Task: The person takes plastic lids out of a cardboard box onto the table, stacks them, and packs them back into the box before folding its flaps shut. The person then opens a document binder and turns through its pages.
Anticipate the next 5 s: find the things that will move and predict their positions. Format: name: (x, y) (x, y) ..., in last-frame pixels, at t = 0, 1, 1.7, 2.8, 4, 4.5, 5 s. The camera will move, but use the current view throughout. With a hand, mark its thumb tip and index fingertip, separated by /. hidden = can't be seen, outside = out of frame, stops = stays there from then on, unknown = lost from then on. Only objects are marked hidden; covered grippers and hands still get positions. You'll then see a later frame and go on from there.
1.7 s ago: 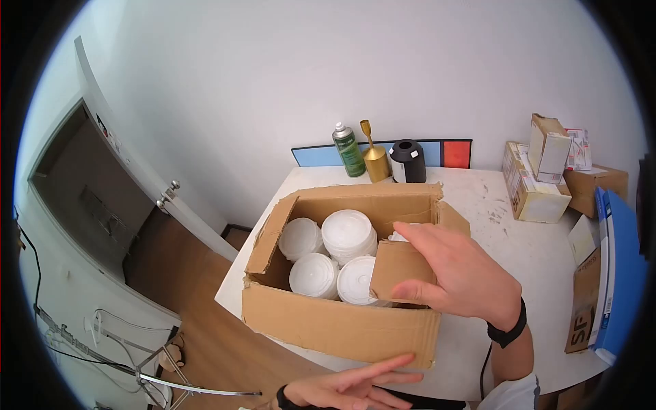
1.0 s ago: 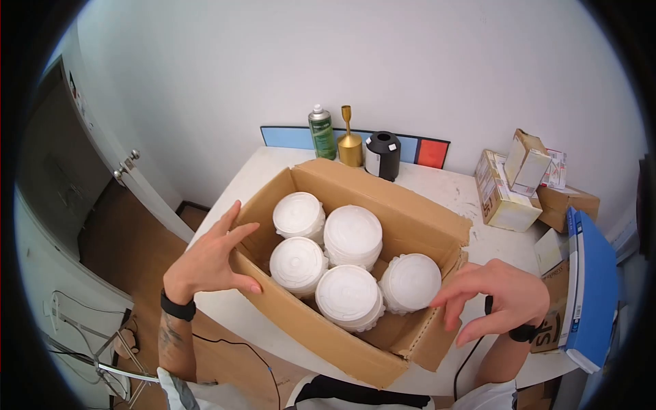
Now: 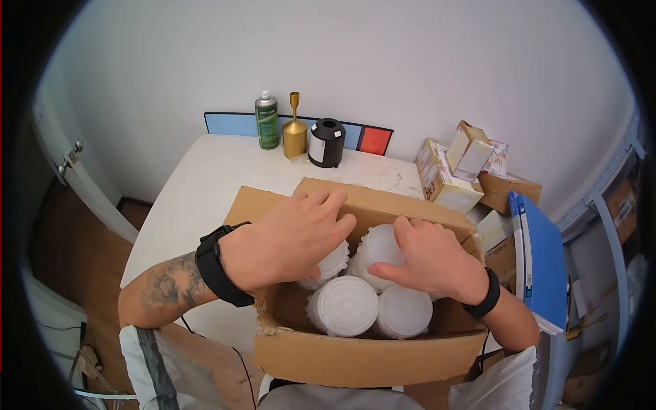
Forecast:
bunch of plastic lids: (322, 256) (379, 158) (362, 180) (362, 180) hidden hidden hidden
bunch of plastic lids: (387, 249) (385, 261) (395, 247) (400, 184) hidden hidden hidden
bunch of plastic lids: hidden (318, 255) (319, 257) (322, 264) (369, 180) stops
bunch of plastic lids: hidden hidden hidden (431, 275) (405, 193) stops
bunch of plastic lids: hidden hidden hidden hidden (329, 259) (378, 183) hidden
bunch of plastic lids: (404, 310) (404, 310) (404, 310) (404, 310) (403, 311) (411, 306) (438, 193)
left hand: (308, 269)/(328, 234) (362, 200)/(398, 143) (305, 280)/(336, 240) (326, 282)/(351, 245) (318, 276)/(349, 237) (372, 249)/(391, 204) (339, 327)/(372, 293)
right hand: (372, 268)/(406, 237) (379, 292)/(396, 248) (391, 274)/(408, 234) (441, 291)/(431, 259) (391, 329)/(411, 288) (408, 319)/(423, 277) (425, 206)/(449, 174)

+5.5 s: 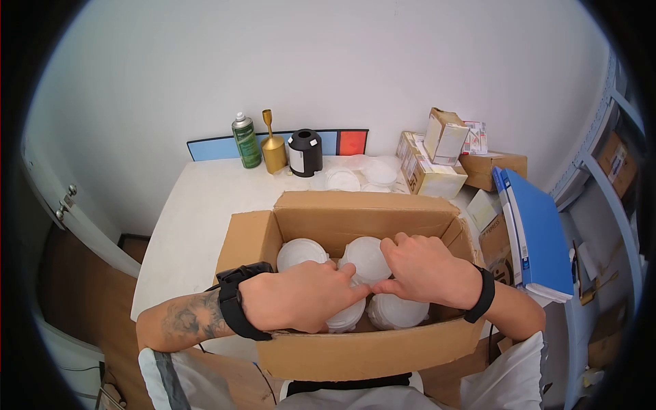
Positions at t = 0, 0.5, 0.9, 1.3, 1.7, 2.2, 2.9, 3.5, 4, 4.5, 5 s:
bunch of plastic lids: (339, 301) (359, 171) (344, 176) hidden hidden hidden hidden hidden hidden hidden hidden
bunch of plastic lids: (401, 304) (397, 303) (395, 299) (425, 262) (380, 171) hidden hidden hidden hidden hidden hidden
bunch of plastic lids: (367, 259) (367, 259) (370, 265) (371, 265) (371, 262) (395, 177) (351, 174) hidden hidden hidden hidden
bunch of plastic lids: (426, 261) (426, 261) (426, 261) (426, 261) (426, 261) (419, 268) (420, 262) (389, 169) (389, 169) (389, 169) hidden
bunch of plastic lids: hidden hidden hidden hidden hidden (374, 263) (366, 268) (369, 265) (392, 222) (359, 177) hidden
bunch of plastic lids: hidden hidden hidden (401, 302) (401, 302) (401, 302) (401, 302) (401, 302) (397, 303) (400, 297) (387, 165)
left hand: (324, 325)/(367, 287) (360, 199)/(370, 131) (366, 284)/(375, 248) (370, 292)/(378, 247) (369, 289)/(377, 247) (398, 212)/(392, 159) (361, 287)/(382, 253) (364, 286)/(384, 252) (383, 249)/(401, 196) (360, 295)/(377, 257) (367, 291)/(382, 255)
right hand: (380, 289)/(400, 259) (372, 331)/(400, 286) (388, 324)/(403, 275) (407, 296)/(433, 243) (403, 220)/(423, 199) (427, 274)/(417, 250) (429, 275)/(418, 247) (404, 266)/(424, 234) (389, 331)/(414, 293) (407, 322)/(406, 275) (399, 189)/(427, 145)

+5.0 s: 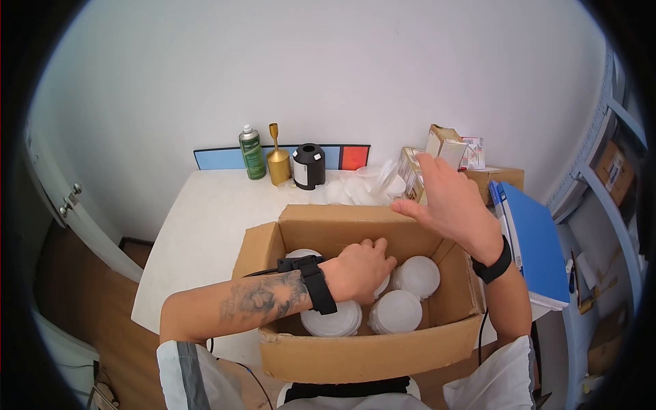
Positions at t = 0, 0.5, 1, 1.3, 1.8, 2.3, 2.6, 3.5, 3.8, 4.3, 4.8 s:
bunch of plastic lids: (367, 279) (386, 263) (349, 162) hidden hidden hidden hidden hidden hidden hidden hidden
bunch of plastic lids: (398, 311) (396, 314) (399, 311) (406, 266) (376, 187) hidden hidden hidden hidden hidden hidden
bunch of plastic lids: (330, 314) (330, 314) (330, 314) (324, 311) (339, 312) (404, 184) (399, 182) hidden hidden hidden hidden
bunch of plastic lids: (314, 270) (314, 270) (314, 270) (314, 270) (314, 270) (314, 270) (311, 277) (404, 184) (406, 194) hidden hidden
bunch of plastic lids: hidden hidden hidden (397, 312) (398, 313) (397, 313) (395, 313) (398, 315) (401, 308) (373, 169) (373, 169)
bunch of plastic lids: hidden hidden hidden hidden hidden (338, 315) (338, 315) (338, 315) (337, 315) (337, 315) (415, 171)
left hand: (367, 298)/(381, 264) (380, 283)/(397, 241) (364, 291)/(369, 258) (336, 321)/(346, 295) (332, 311)/(342, 292) (354, 244)/(353, 213) (309, 285)/(321, 265) (359, 235)/(355, 203) (340, 319)/(345, 295) (342, 308)/(345, 290) (364, 218)/(343, 202)
right hand: (398, 202)/(424, 161) (400, 325)/(401, 303) (399, 312)/(396, 290) (411, 265)/(411, 238) (388, 319)/(390, 290) (398, 323)/(390, 300) (393, 323)/(381, 309) (388, 309)/(385, 301) (404, 305)/(409, 285) (410, 282)/(416, 266) (415, 271)/(414, 269)

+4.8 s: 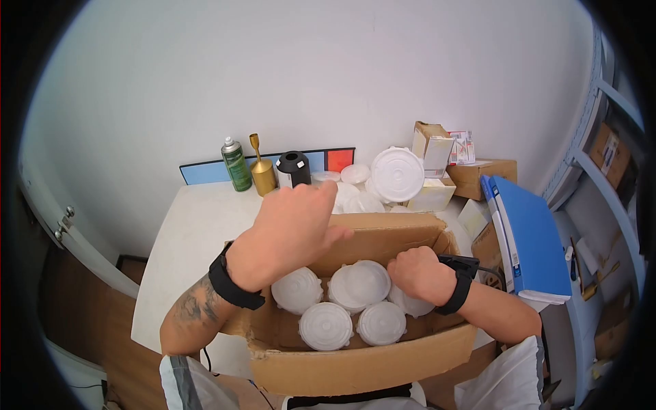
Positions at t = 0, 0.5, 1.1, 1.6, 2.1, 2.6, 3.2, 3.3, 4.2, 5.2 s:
bunch of plastic lids: (397, 174) (379, 186) hidden hidden hidden hidden hidden hidden hidden hidden
bunch of plastic lids: (413, 292) (409, 295) (347, 151) (312, 196) (312, 196) (312, 196) (312, 196) (312, 196) hidden hidden
bunch of plastic lids: (326, 326) (323, 328) (318, 331) (321, 330) (324, 325) (383, 193) (383, 193) (383, 193) hidden hidden
bunch of plastic lids: (381, 323) (381, 323) (381, 323) (381, 323) (378, 317) (382, 314) (348, 182) (348, 182) hidden hidden
bunch of plastic lids: (296, 289) (296, 289) (296, 289) (296, 289) (298, 292) (300, 294) (300, 296) (301, 297) (328, 264) (343, 148)
left hand: (342, 229)/(319, 214) (330, 329)/(331, 317) (336, 315)/(338, 312) (332, 311)/(335, 310) (323, 320)/(325, 301) (312, 290)/(317, 274) (314, 281)/(312, 278) (314, 284)/(312, 282) (331, 247)/(332, 230) (336, 164)/(299, 153)
right hand: (404, 278)/(403, 275) (400, 278)/(399, 274) (394, 196)/(418, 190) (371, 296)/(364, 270) (376, 304)/(372, 288) (380, 309)/(375, 291) (352, 263)/(355, 235) (349, 263)/(352, 236) (363, 291)/(343, 266) (366, 294)/(355, 271)

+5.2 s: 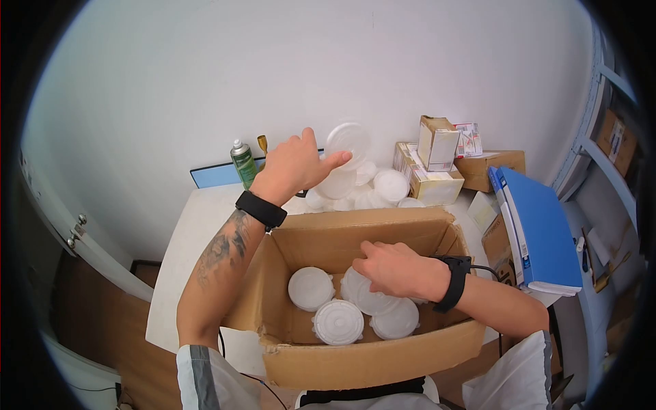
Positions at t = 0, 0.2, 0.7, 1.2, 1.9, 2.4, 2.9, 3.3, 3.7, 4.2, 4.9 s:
bunch of plastic lids: (347, 146) (352, 192) hidden hidden hidden hidden hidden hidden hidden hidden hidden
bunch of plastic lids: (369, 288) (370, 287) (380, 292) (396, 239) (354, 172) (354, 172) hidden hidden hidden hidden hidden
bunch of plastic lids: (338, 322) (338, 322) (338, 322) (340, 322) (343, 324) (339, 324) (370, 167) (366, 196) (366, 196) hidden hidden
bunch of plastic lids: hidden hidden hidden (363, 284) (367, 288) (367, 287) (364, 288) (368, 287) (377, 286) (379, 161) (358, 176)
bunch of plastic lids: hidden hidden hidden hidden hidden hidden hidden (348, 309) (343, 319) (350, 324) (348, 326)
left hand: (342, 161)/(305, 152) (345, 199)/(319, 188) (329, 300)/(330, 276) (335, 307)/(332, 291) (342, 324)/(339, 301) (337, 326)/(334, 305) (351, 161)/(332, 139) (334, 252)/(329, 251) (336, 312)/(332, 295) (350, 326)/(349, 309) (336, 312)/(340, 303)
right hand: (376, 289)/(364, 266) (378, 292)/(362, 267) (380, 294)/(365, 264) (374, 243)/(375, 209) (373, 283)/(358, 265) (372, 272)/(360, 259) (376, 293)/(373, 276) (371, 296)/(357, 282) (376, 287)/(362, 264) (393, 172)/(411, 166) (398, 311)/(403, 304)

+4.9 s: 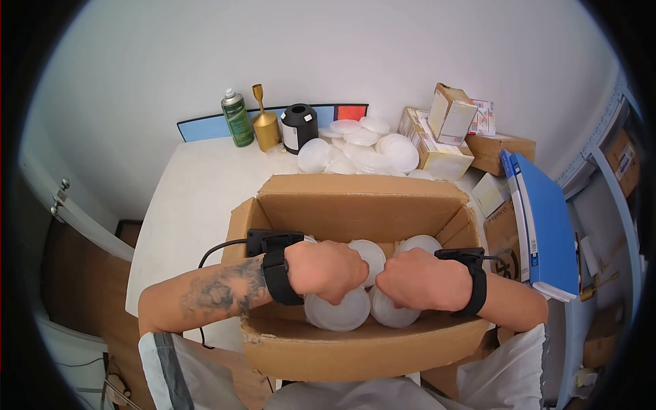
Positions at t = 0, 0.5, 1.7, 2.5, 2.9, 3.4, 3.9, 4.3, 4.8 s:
bunch of plastic lids: (339, 305) (353, 253) (383, 162) hidden hidden hidden hidden hidden hidden
bunch of plastic lids: (395, 304) (396, 301) (365, 133) (365, 133) (365, 133) hidden hidden hidden hidden
bunch of plastic lids: (420, 253) (420, 253) (420, 253) (407, 260) (410, 130) (366, 134) hidden hidden hidden
bunch of plastic lids: (364, 261) hidden (369, 270) (364, 264) (367, 262) (365, 263) (377, 117) (340, 139) (340, 139)
bunch of plastic lids: hidden hidden hidden hidden (414, 259) (414, 259) (414, 259) (408, 263) (412, 114)
left hand: (328, 290)/(333, 279) (344, 256)/(341, 232) (355, 298)/(370, 259) (353, 286)/(373, 249) (354, 284)/(375, 254) (352, 278)/(359, 251) (395, 134)/(407, 74) (351, 271)/(361, 250) (361, 275)/(376, 254)
right hand: (398, 295)/(404, 289) (401, 298)/(403, 278) (410, 216)/(424, 190) (412, 281)/(409, 245) (409, 183)/(421, 127) (389, 317)/(391, 280) (394, 304)/(387, 267) (406, 264)/(403, 242) (400, 157)/(428, 83)

